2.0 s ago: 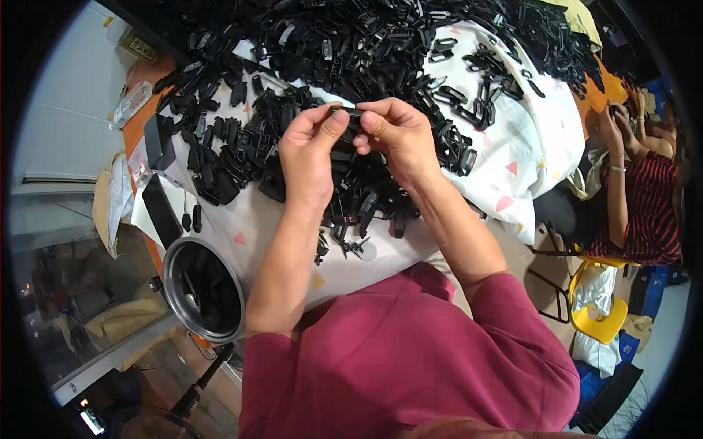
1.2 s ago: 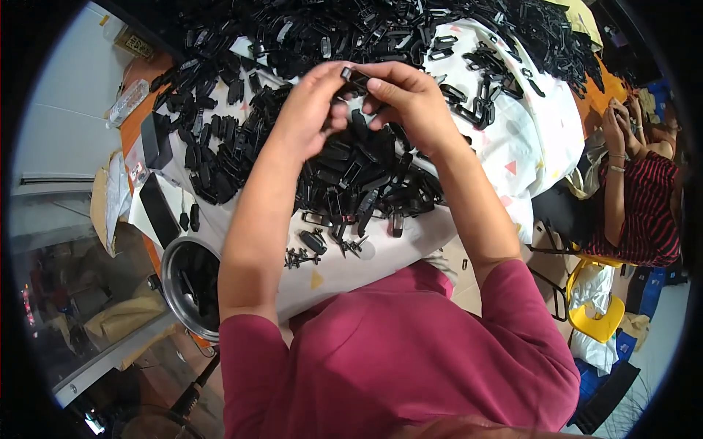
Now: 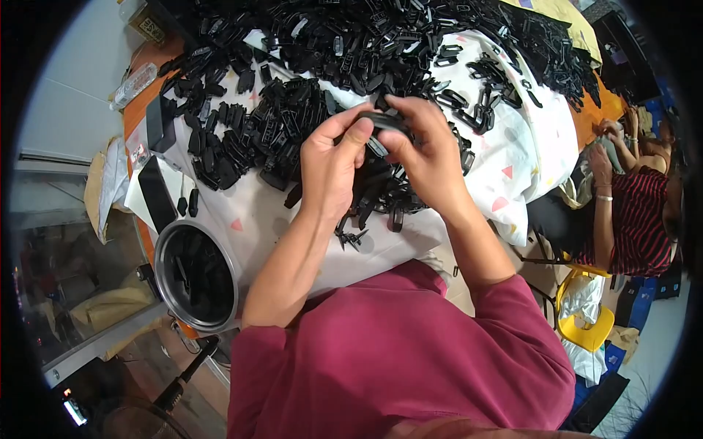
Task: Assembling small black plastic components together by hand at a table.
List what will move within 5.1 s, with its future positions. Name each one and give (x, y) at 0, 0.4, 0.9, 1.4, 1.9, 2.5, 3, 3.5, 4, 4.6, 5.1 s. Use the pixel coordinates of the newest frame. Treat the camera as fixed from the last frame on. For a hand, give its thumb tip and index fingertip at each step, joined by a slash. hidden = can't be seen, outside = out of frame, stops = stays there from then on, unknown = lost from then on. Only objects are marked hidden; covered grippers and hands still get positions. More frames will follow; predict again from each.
black plastic clip cover: (381, 120) (301, 111) hidden hidden hidden hidden hidden hidden hidden (307, 222) hidden
black plastic clip frame: hidden hidden (429, 87) (401, 78) (400, 117) (402, 127) (432, 112) (405, 124) (394, 133) (324, 172) hidden
black plastic clip cover: hidden hidden hidden (357, 101) (376, 120) (380, 127) (372, 105) (382, 125) (371, 137) (317, 164) hidden
left hand: (368, 121)/(371, 107) (303, 80)/(306, 85) (363, 80)/(364, 79) (368, 102)/(358, 86) (375, 130)/(370, 104) (396, 139)/(389, 101) (379, 121)/(371, 81) (387, 143)/(375, 113) (372, 147)/(368, 120) (283, 168)/(307, 148) (222, 226)/(201, 214)
right hand: (386, 133)/(389, 119) (387, 86)/(395, 81) (426, 90)/(429, 79) (415, 72)/(399, 63) (404, 109)/(397, 116) (397, 132)/(398, 122) (437, 115)/(434, 97) (419, 120)/(415, 117) (395, 126)/(402, 134) (328, 176)/(330, 149) (387, 53)/(394, 48)

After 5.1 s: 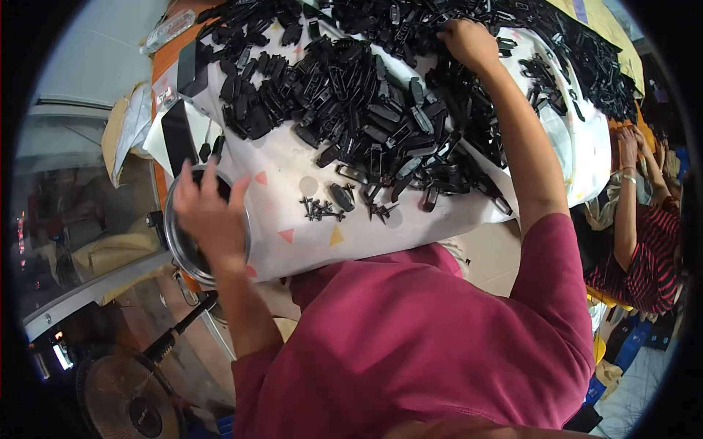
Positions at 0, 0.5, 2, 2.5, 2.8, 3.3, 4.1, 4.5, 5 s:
black plastic clip frame: hidden (432, 44) (421, 124) hidden hidden hidden hidden hidden hidden
black plastic clip frame: hidden hidden hidden (470, 53) (466, 72) (445, 80) (466, 75) (435, 68) (439, 73)
left hand: (244, 177)/(223, 162) (423, 91)/(414, 86) (392, 108)/(403, 95) (360, 84)/(362, 79) (377, 71)/(377, 67) (371, 58)/(368, 47) (371, 68)/(366, 65) (359, 58)/(354, 52) (400, 86)/(397, 67)
right hand: (440, 32)/(447, 28) (441, 47)/(451, 42) (415, 132)/(415, 111) (465, 54)/(485, 63) (469, 62)/(471, 63) (451, 81)/(450, 72) (468, 69)/(466, 66) (434, 71)/(432, 65) (433, 76)/(435, 63)

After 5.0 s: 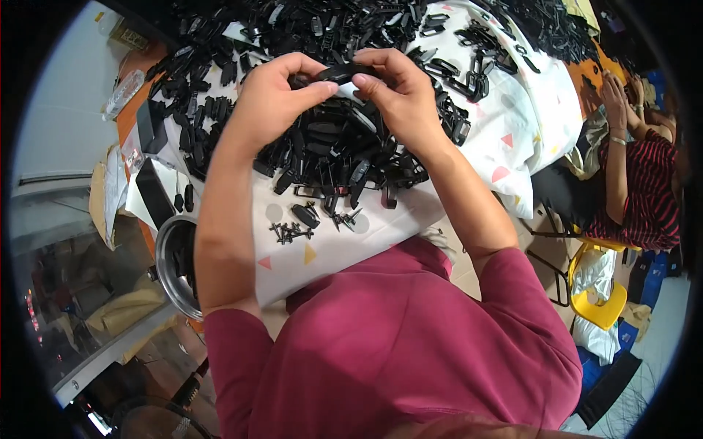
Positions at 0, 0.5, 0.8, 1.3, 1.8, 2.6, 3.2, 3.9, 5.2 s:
black plastic clip frame: (362, 72) (357, 85) (355, 95) (354, 120) hidden hidden hidden hidden hidden
black plastic clip cover: (330, 76) (323, 91) (330, 97) (340, 113) (255, 121) hidden hidden hidden hidden
black plastic clip frame: hidden hidden hidden hidden hidden (333, 66) (334, 98) (336, 142) hidden
black plastic clip cover: hidden hidden hidden hidden hidden (296, 76) (310, 100) (326, 134) hidden
left hand: (329, 97)/(324, 79) (328, 104)/(312, 76) (329, 120)/(316, 88) (329, 116)/(332, 100) (242, 93)/(242, 90) (293, 62)/(305, 58) (317, 109)/(306, 86) (302, 122)/(315, 113) (323, 100)/(325, 100)
right hand: (357, 78)/(357, 63) (361, 102)/(356, 72) (366, 113)/(356, 89) (358, 128)/(356, 105) (336, 111)/(344, 97) (340, 72)/(337, 61) (346, 106)/(329, 81) (337, 148)/(338, 132) (391, 92)/(385, 77)

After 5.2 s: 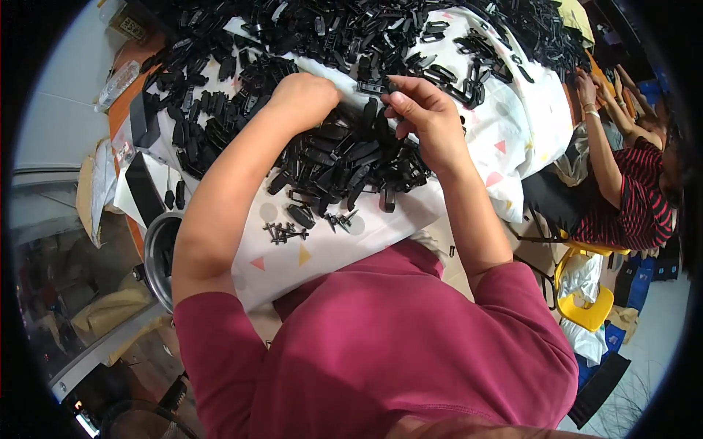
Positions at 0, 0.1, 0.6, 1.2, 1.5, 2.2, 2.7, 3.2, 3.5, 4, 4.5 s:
black plastic clip frame: (375, 88) (374, 90) (382, 97) (363, 105) (309, 176) hidden hidden hidden hidden hidden hidden
black plastic clip cover: hidden hidden (350, 100) (350, 104) (300, 169) hidden hidden hidden hidden hidden hidden
black plastic clip frame: hidden hidden hidden hidden hidden (412, 72) (378, 82) (372, 93) (359, 106) (362, 104) (376, 105)
black plastic clip cover: hidden hidden hidden hidden hidden hidden (350, 89) (338, 110) (329, 120) (332, 103) (348, 105)
left hand: (321, 100)/(323, 100) (321, 100)/(323, 99) (352, 115)/(345, 85) (362, 119)/(359, 94) (282, 175)/(292, 155) (349, 96)/(356, 78) (353, 102)/(348, 78) (326, 107)/(334, 93) (321, 114)/(329, 92) (323, 114)/(326, 90) (349, 125)/(336, 95)
right hand: (393, 95)/(387, 79) (393, 101)/(390, 81) (388, 111)/(386, 84) (375, 123)/(370, 98) (321, 181)/(324, 167) (404, 80)/(416, 67) (371, 96)/(375, 80) (373, 110)/(380, 76) (369, 118)/(362, 90) (364, 123)/(362, 91) (388, 124)/(378, 92)

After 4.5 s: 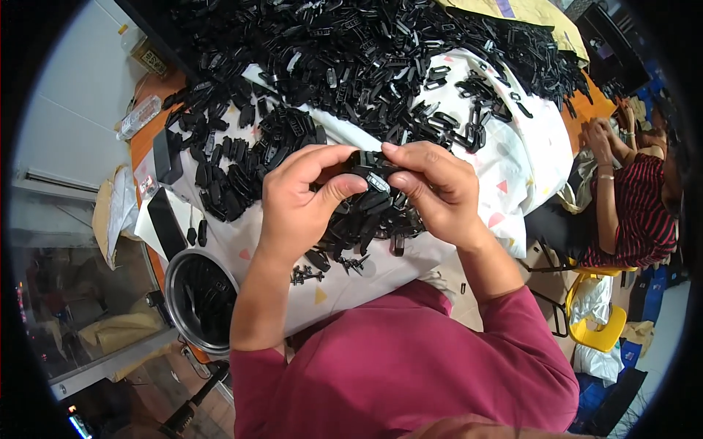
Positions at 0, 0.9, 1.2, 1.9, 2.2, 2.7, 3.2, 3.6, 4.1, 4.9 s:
black plastic clip frame: (383, 164) (384, 193) (386, 194) (390, 205) hidden hidden hidden hidden hidden hidden
black plastic clip cover: (359, 164) (365, 190) (367, 191) (377, 200) hidden hidden hidden hidden hidden hidden
black plastic clip cover: hidden hidden hidden hidden hidden (366, 146) (345, 152) (351, 141) (336, 140) (322, 182)
black plastic clip frame: hidden hidden hidden hidden hidden hidden (377, 119) (369, 136) (384, 117) (360, 139)
left hand: (360, 181)/(349, 154) (369, 200)/(359, 180) (376, 199)/(363, 175) (372, 211)/(372, 187) (317, 200)/(323, 194) (359, 152)/(358, 142) (339, 146)/(342, 143) (352, 146)/(345, 133) (346, 148)/(337, 134) (347, 185)/(346, 162)
right hand: (394, 179)/(385, 152) (389, 209)/(379, 181) (395, 207)/(392, 177) (386, 221)/(391, 190) (384, 199)/(383, 185) (392, 131)/(388, 125) (382, 129)/(371, 111) (369, 150)/(374, 134) (385, 133)/(381, 104) (369, 146)/(364, 129)

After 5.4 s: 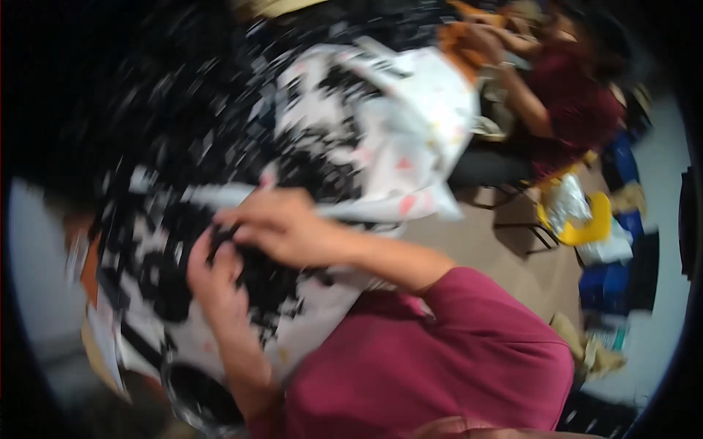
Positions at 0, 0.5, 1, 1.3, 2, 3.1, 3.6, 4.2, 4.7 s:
black plastic clip cover: (228, 255) (233, 246) (237, 246) (242, 253) (195, 290) hidden hidden hidden hidden
black plastic clip frame: (239, 221) (245, 236) (251, 235) (259, 249) hidden hidden hidden hidden hidden
black plastic clip frame: hidden hidden hidden hidden (273, 136) (227, 208) (254, 236) (254, 257) hidden
black plastic clip cover: hidden hidden hidden hidden hidden (229, 235) (242, 251) (245, 254) hidden
left hand: (229, 243)/(217, 224) (241, 252)/(229, 235) (248, 255)/(233, 238) (246, 262)/(235, 244) (176, 269)/(178, 264) (244, 247)/(223, 223) (244, 262)/(222, 239) (225, 265)/(231, 247) (215, 245)/(207, 246)
right hand: (245, 234)/(227, 216) (270, 230)/(243, 223) (270, 237)/(243, 228) (279, 250)/(245, 243) (276, 142)/(281, 131) (244, 206)/(232, 194) (251, 223)/(255, 223) (254, 260)/(252, 247) (254, 213)/(244, 207)

